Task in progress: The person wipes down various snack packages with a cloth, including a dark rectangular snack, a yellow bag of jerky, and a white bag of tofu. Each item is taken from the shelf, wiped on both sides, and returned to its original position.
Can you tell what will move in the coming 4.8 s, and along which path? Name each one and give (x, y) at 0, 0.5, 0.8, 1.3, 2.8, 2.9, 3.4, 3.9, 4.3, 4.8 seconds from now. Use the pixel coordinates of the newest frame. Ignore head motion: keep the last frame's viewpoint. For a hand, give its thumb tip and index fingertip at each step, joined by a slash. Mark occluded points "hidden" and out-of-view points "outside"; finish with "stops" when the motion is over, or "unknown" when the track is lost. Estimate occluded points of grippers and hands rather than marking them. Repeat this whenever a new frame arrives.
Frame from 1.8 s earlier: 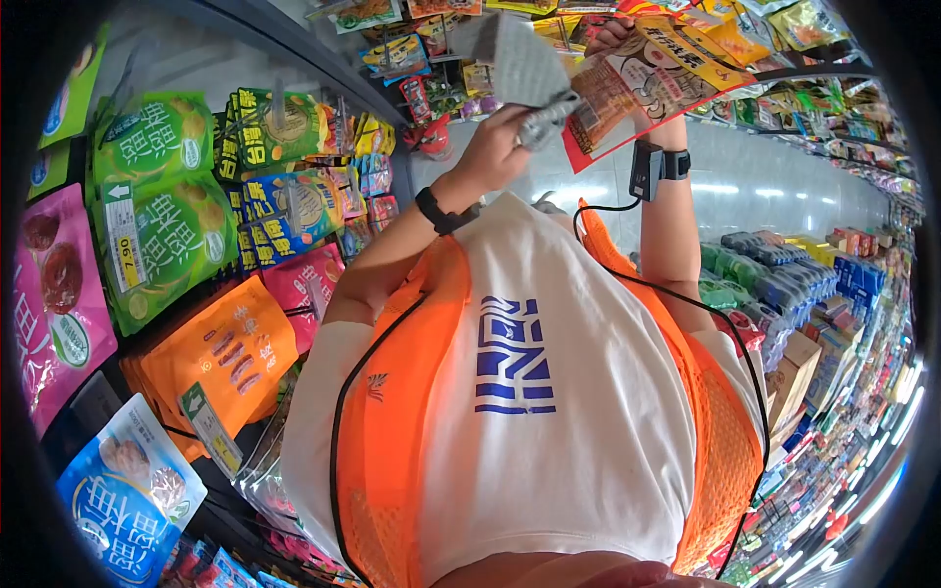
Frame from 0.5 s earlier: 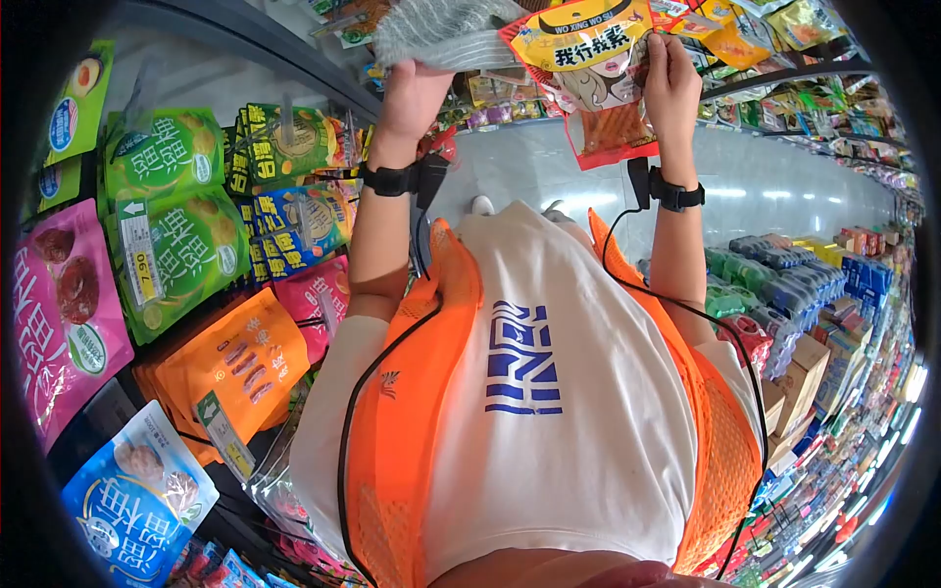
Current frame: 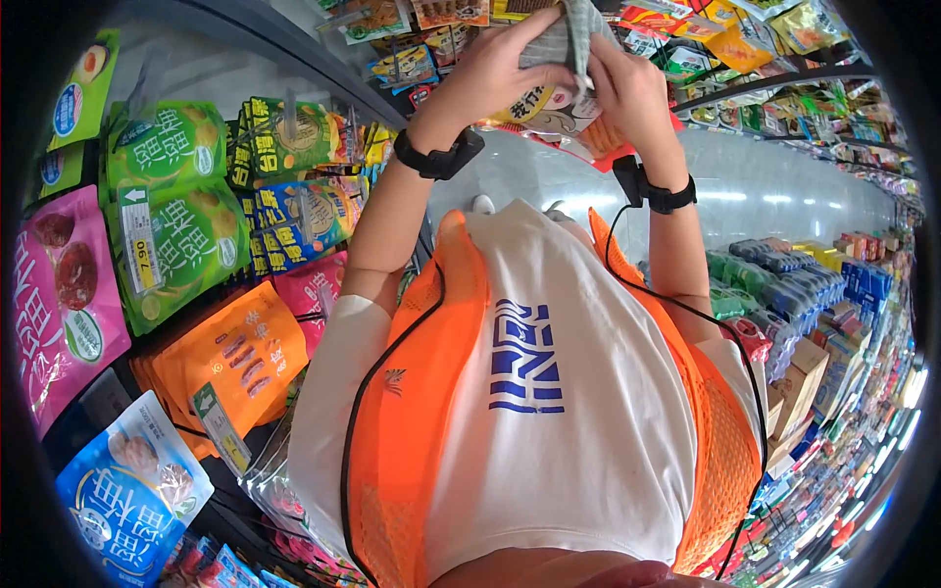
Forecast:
gray striped cloth: (566, 41) (507, 87) (484, 32) (522, 29) (475, 23) (474, 16) (474, 15) (523, 31) (556, 68) (517, 49)
red and yellow snack bag with a cartoon face: (576, 106) (604, 78) (579, 64) (576, 92) (583, 79) (578, 74) (568, 90) (583, 100) (592, 121) (588, 102)
left hand: (569, 69)/(561, 3) (514, 72)/(505, 60) (488, 33)/(499, 35) (556, 46)/(549, 35) (509, 44)/(506, 30) (503, 37)/(502, 23) (499, 35)/(503, 24) (543, 59)/(539, 53) (567, 58)/(550, 51) (522, 43)/(524, 39)
right hand: (585, 55)/(584, 49) (652, 37)/(646, 35) (644, 30)/(633, 37) (601, 41)/(595, 11) (659, 65)/(639, 49) (668, 76)/(631, 43) (577, 53)/(577, 60) (588, 70)/(588, 67) (597, 78)/(604, 81) (608, 42)/(597, 48)

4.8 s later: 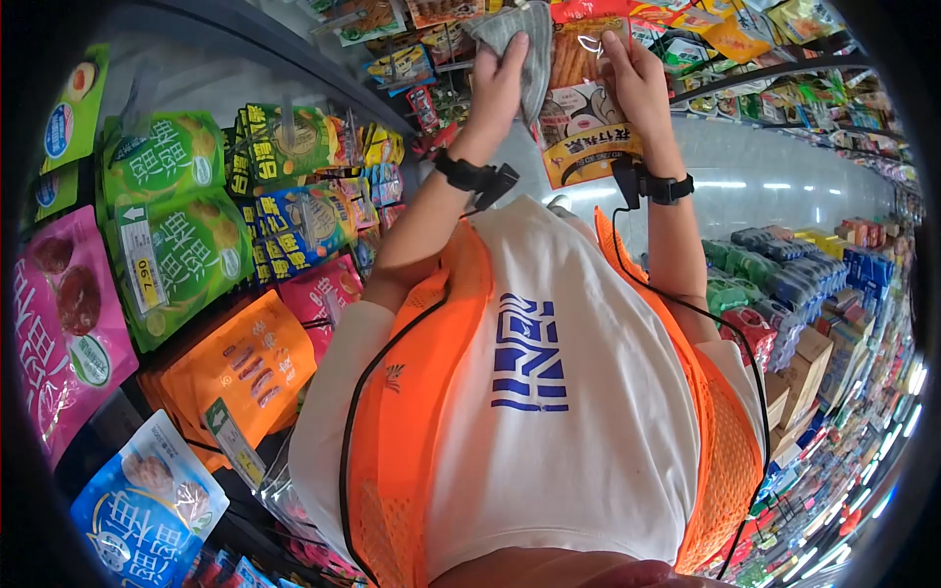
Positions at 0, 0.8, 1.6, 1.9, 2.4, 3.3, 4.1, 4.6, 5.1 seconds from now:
gray striped cloth: (518, 47) (537, 101) (431, 144) (446, 140) (469, 203) (477, 214) (485, 217) (485, 213) (496, 217)
red and yellow snack bag with a cartoon face: (591, 100) (620, 93) (465, 116) (466, 105) (458, 77) (451, 74) (449, 55) hidden hidden
left hand: (522, 41)/(524, 37) (532, 124)/(525, 85) (436, 124)/(430, 121) (443, 127)/(434, 123) (466, 208)/(462, 205) (472, 220)/(470, 217) (480, 222)/(478, 220) (487, 221)/(478, 213) (498, 229)/(488, 212)
right hand: (610, 39)/(598, 44) (665, 63)/(657, 73) (509, 117)/(499, 98) (483, 94)/(482, 100) (474, 70)/(475, 70) (472, 70)/(469, 74) (462, 45)/(462, 49) (488, 99)/(488, 97) (520, 62)/(529, 53)

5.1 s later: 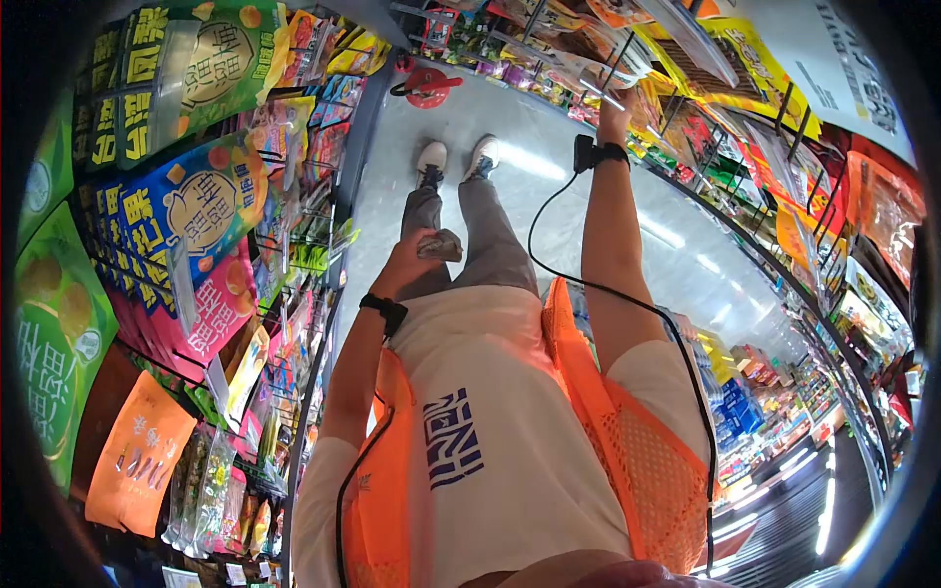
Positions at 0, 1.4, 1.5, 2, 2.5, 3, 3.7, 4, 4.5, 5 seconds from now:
gray striped cloth: (441, 245) (482, 159) (561, 226) (689, 339) (766, 255) (757, 442) (618, 370) (692, 367) (741, 409) (771, 357)
white and orange bag of brown tofu: (617, 62) (610, 291) (625, 380) outside outside outside outside outside outside outside
left hand: (437, 262)/(436, 233) (483, 217)/(464, 211) (557, 305)/(551, 273) (611, 403)/(649, 383) (693, 349)/(709, 303) (685, 475)/(749, 440) (650, 411)/(673, 374) (617, 405)/(657, 395) (659, 444)/(694, 430) (686, 408)/(718, 376)
right hand: (597, 82)/(614, 80) (614, 215)/(611, 205) (628, 240)/(618, 219) (776, 367)/(775, 317) (791, 411)/(800, 361) (748, 401)/(747, 352) (748, 434)/(804, 377) (733, 511)/(764, 396) (750, 450)/(746, 390) (763, 468)/(784, 433)

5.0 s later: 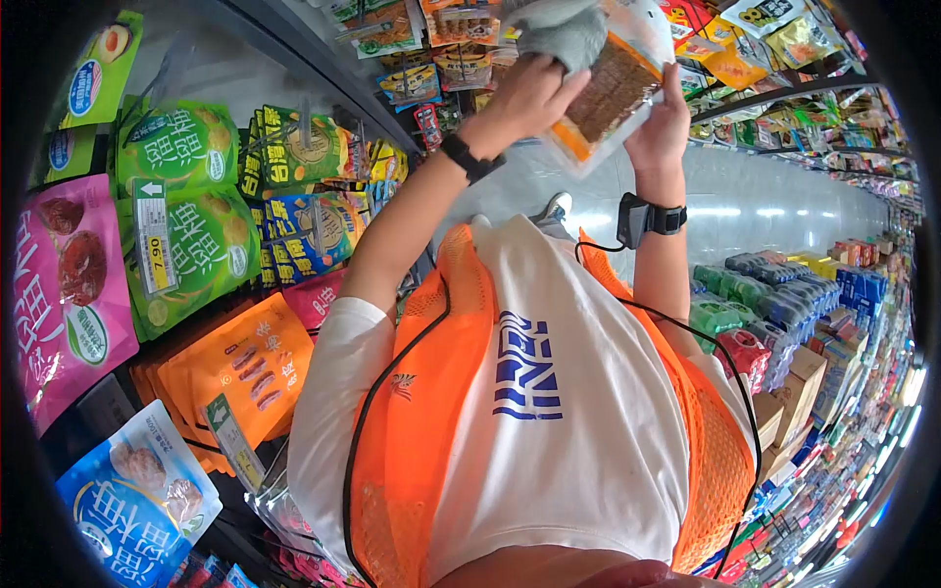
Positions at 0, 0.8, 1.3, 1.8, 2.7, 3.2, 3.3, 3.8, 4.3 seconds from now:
gray striped cloth: (562, 32) (578, 42) (546, 100) (563, 36) (477, 87) (525, 62) (586, 105) (553, 161) (492, 187)
white and orange bag of brown tofu: (606, 81) (566, 99) (634, 74) (616, 69) (538, 103) (568, 116) (540, 108) (589, 87) (564, 143)
left hand: (587, 89)/(589, 71) (611, 99)/(612, 89) (575, 143)/(579, 115) (604, 77)/(607, 74) (510, 85)/(513, 79) (564, 123)/(560, 103) (584, 137)/(583, 111) (548, 194)/(565, 172) (454, 177)/(459, 194)
right hand: (677, 67)/(640, 41) (638, 69)/(604, 48) (708, 79)/(682, 49) (641, 61)/(603, 45) (550, 117)/(584, 68) (569, 103)/(566, 101) (569, 107)/(572, 93) (622, 92)/(610, 87) (576, 134)/(572, 137)

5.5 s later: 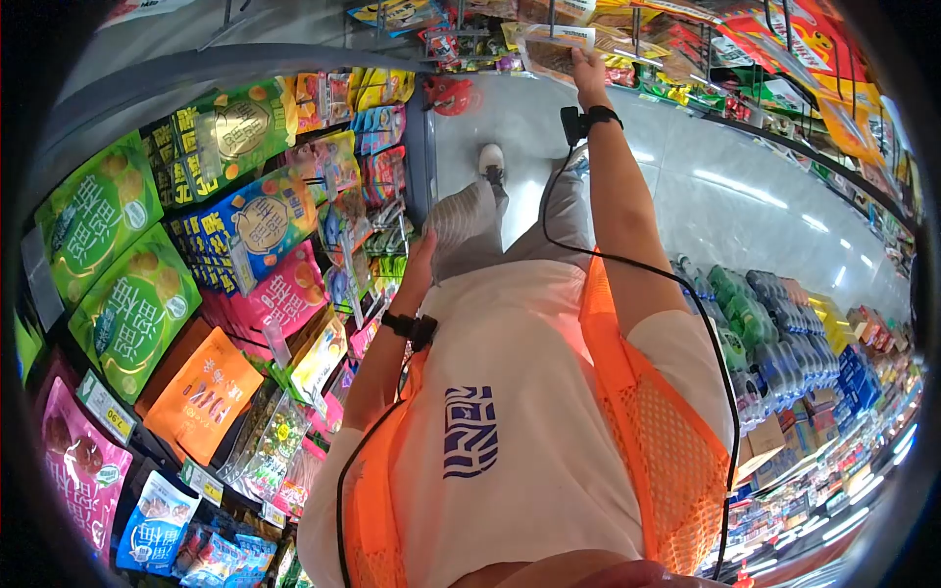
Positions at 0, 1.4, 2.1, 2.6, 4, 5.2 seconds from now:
gray striped cloth: (463, 215) (461, 210) (460, 191) (472, 173) (534, 193) (378, 227)
white and orange bag of brown tofu: (556, 51) (556, 21) (556, 21) (556, 21) hidden hidden
yellow bag of jerky sticks: (620, 47) (616, 39) (615, 55) (628, 121) (547, 230) (623, 207)
left hand: (430, 230)/(447, 227) (428, 224)/(444, 226) (430, 209)/(435, 210) (436, 186)/(450, 187) (571, 338)/(598, 262) (389, 223)/(406, 149)
right hand: (571, 46)/(569, 46) (574, 42)/(579, 46) (626, 65)/(628, 64) (648, 117)/(645, 115) (757, 274)/(701, 159) (582, 276)/(629, 204)

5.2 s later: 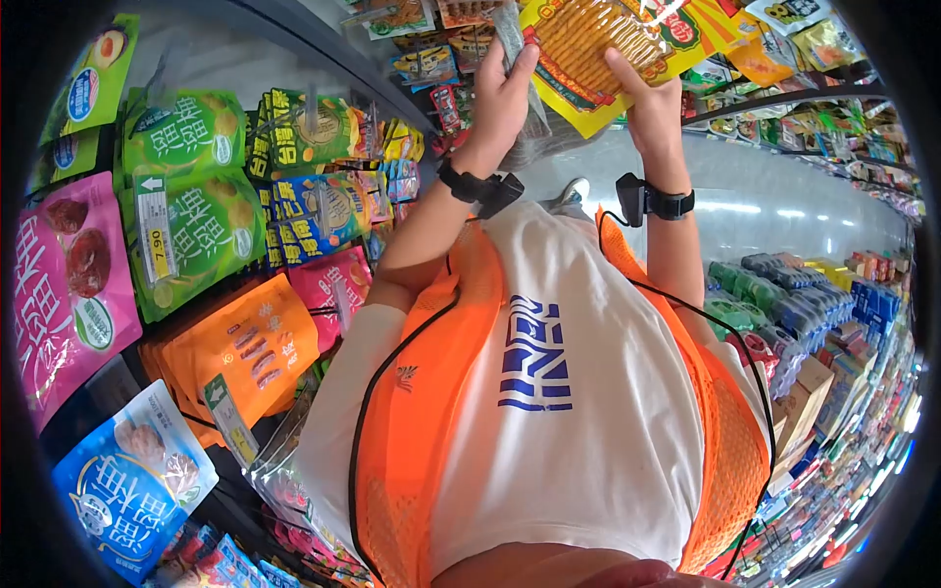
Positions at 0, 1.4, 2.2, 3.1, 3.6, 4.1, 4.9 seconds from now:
gray striped cloth: (518, 66) (485, 105) hidden (457, 44) (416, 21) (537, 32) (487, 79)
yellow bag of jerky sticks: (617, 47) (543, 75) (550, 90) (564, 75) (546, 100) (565, 89) (565, 101)
left hand: (534, 47)/(535, 28) (472, 35)/(478, 15) (503, 394)/(528, 371) outside outside (543, 64)/(572, 45) (500, 31)/(493, 28)
right hand: (614, 54)/(618, 40) (556, 94)/(552, 72) (574, 123)/(567, 91) (585, 103)/(578, 77) (584, 132)/(571, 101) (584, 115)/(574, 87) (587, 129)/(576, 101)

